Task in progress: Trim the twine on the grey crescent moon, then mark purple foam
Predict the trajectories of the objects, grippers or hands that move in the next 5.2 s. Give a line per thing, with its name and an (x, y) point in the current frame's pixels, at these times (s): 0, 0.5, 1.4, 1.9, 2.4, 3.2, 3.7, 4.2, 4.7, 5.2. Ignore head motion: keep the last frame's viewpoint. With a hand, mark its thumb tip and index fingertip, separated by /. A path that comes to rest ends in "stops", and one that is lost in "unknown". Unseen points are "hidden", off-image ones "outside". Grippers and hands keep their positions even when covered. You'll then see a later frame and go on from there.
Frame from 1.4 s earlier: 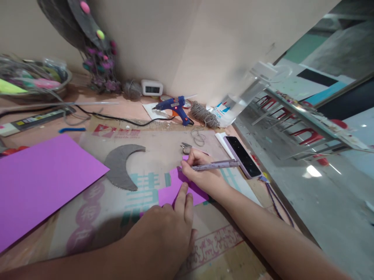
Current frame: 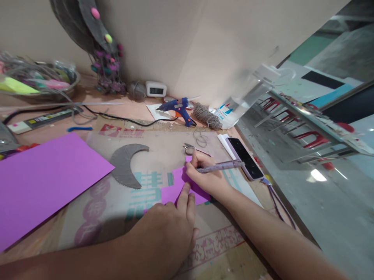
lilac mechanical pencil: (216, 166) (214, 169) (214, 167) (232, 160) (232, 160) (204, 165) (220, 192) (204, 199) (215, 197) (207, 189)
small grey-brown eraser: (189, 152) (189, 152) (189, 152) (189, 152) (189, 152) (188, 150) (186, 173) (177, 174) (182, 177) hidden
left hand: (193, 228)/(192, 195) (194, 227)/(193, 193) (193, 228)/(193, 194) (190, 225)/(192, 196) (187, 219)/(192, 195) (189, 221)/(193, 194) stops
right hand: (187, 164)/(197, 170) (185, 168)/(196, 174) (184, 169)/(195, 173) (201, 150)/(202, 159) (204, 147)/(207, 154) (194, 148)/(191, 144) (190, 170)/(186, 167) (184, 177)/(180, 177) (185, 175)/(184, 177) (188, 169)/(186, 173)

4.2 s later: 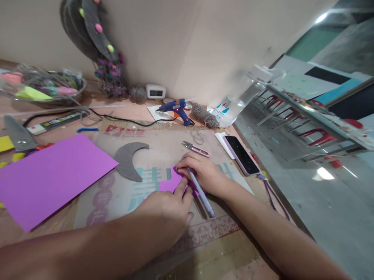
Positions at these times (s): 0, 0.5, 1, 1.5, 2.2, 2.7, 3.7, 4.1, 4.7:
lilac mechanical pencil: (200, 191) (210, 189) (203, 183) (204, 185) (196, 188) (200, 175) (211, 163) (213, 161) (209, 161)
small grey-brown eraser: (176, 170) (181, 172) hidden hidden hidden hidden (182, 146) stops
right hand: (182, 172)/(178, 172) (183, 170)/(182, 172) (186, 165)/(183, 168) (182, 167)/(181, 170) (182, 168)/(180, 171) (189, 153)/(188, 154) (182, 158)/(190, 161) (184, 156)/(193, 162) (182, 159)/(192, 163)

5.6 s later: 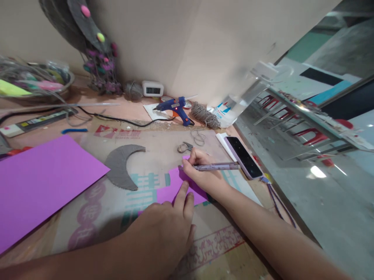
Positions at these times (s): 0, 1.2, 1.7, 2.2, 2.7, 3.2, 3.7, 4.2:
lilac mechanical pencil: (212, 166) (214, 168) (213, 170) (227, 161) (226, 161) (195, 171) (208, 192) (192, 196)
small grey-brown eraser: (181, 149) (181, 149) (181, 149) (181, 149) (181, 149) (182, 151) (182, 172) hidden
right hand: (184, 161)/(194, 167) (185, 163)/(195, 169) (183, 165)/(194, 171) (195, 153)/(200, 159) (196, 151)/(200, 156) (187, 152)/(180, 150) (186, 172)/(183, 168) (184, 178)/(176, 180)

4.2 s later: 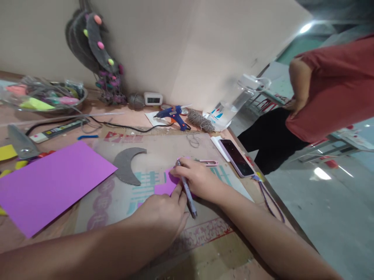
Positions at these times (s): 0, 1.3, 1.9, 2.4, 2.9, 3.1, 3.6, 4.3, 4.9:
lilac mechanical pencil: (187, 190) (192, 189) (191, 175) (214, 166) (208, 168) (211, 168) (203, 164) stops
left hand: (183, 210)/(184, 192) (182, 210)/(184, 188) (183, 210)/(186, 186) (180, 209)/(185, 186) (178, 206)/(184, 187) (177, 206)/(183, 188) (181, 210)/(184, 185) stops
right hand: (180, 175)/(174, 177) (181, 171)/(178, 175) (182, 159)/(179, 159) (199, 149)/(182, 150) (185, 160)/(186, 158) (186, 159)/(186, 157) (176, 159)/(185, 162) stops

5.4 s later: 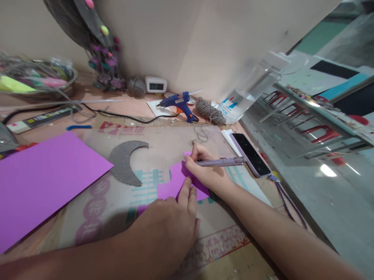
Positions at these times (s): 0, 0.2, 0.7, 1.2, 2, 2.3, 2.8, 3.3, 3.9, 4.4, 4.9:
lilac mechanical pencil: (216, 163) (217, 161) (215, 162) (216, 159) (211, 158) (218, 164) (201, 197) (205, 198) (205, 199) (202, 189) (248, 154)
small notched purple foam piece: (181, 182) (181, 182) (181, 182) (181, 182) (181, 182) (184, 180) (176, 187) (176, 186) (176, 185) (177, 181) (189, 173)
left hand: (191, 214)/(195, 188) (192, 217)/(195, 187) (191, 216)/(194, 187) (192, 216)/(195, 187) (193, 215)/(194, 189) (194, 217)/(192, 191) (187, 218)/(192, 191) (189, 218)/(192, 187) (190, 219)/(191, 189) (190, 217)/(190, 186) (194, 199)/(198, 200)
right hand: (186, 156)/(195, 162) (186, 157)/(196, 163) (184, 160)/(195, 165) (184, 159)/(196, 164) (200, 144)/(196, 140) (197, 150)/(197, 146) (187, 173)/(180, 173) (187, 172)/(181, 173) (187, 174)/(182, 175) (189, 162)/(184, 161) (222, 136)/(205, 141)

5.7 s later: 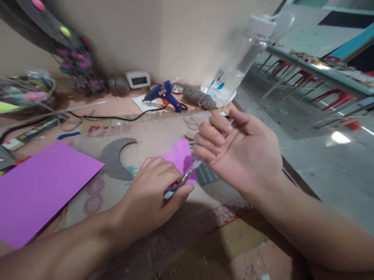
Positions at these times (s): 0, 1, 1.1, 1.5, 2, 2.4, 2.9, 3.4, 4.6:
lilac mechanical pencil: (199, 161) (208, 158) (208, 157) (207, 159) (207, 160) (206, 157) (208, 157) stops
left hand: (188, 186)/(179, 193) (184, 183)/(188, 187) (185, 183)/(187, 188) (186, 183)/(187, 187) (185, 183)/(188, 187) (186, 182)/(189, 186) (190, 183)/(190, 182) (186, 182)/(190, 186) (185, 183)/(189, 188)
right hand: (231, 100)/(227, 135) (232, 110)/(245, 135) (233, 111)/(245, 135) (233, 113)/(244, 134) (234, 118)/(241, 133) (235, 114)/(241, 132) (235, 114)/(240, 131) (237, 119)/(242, 133) (240, 118)/(245, 134)

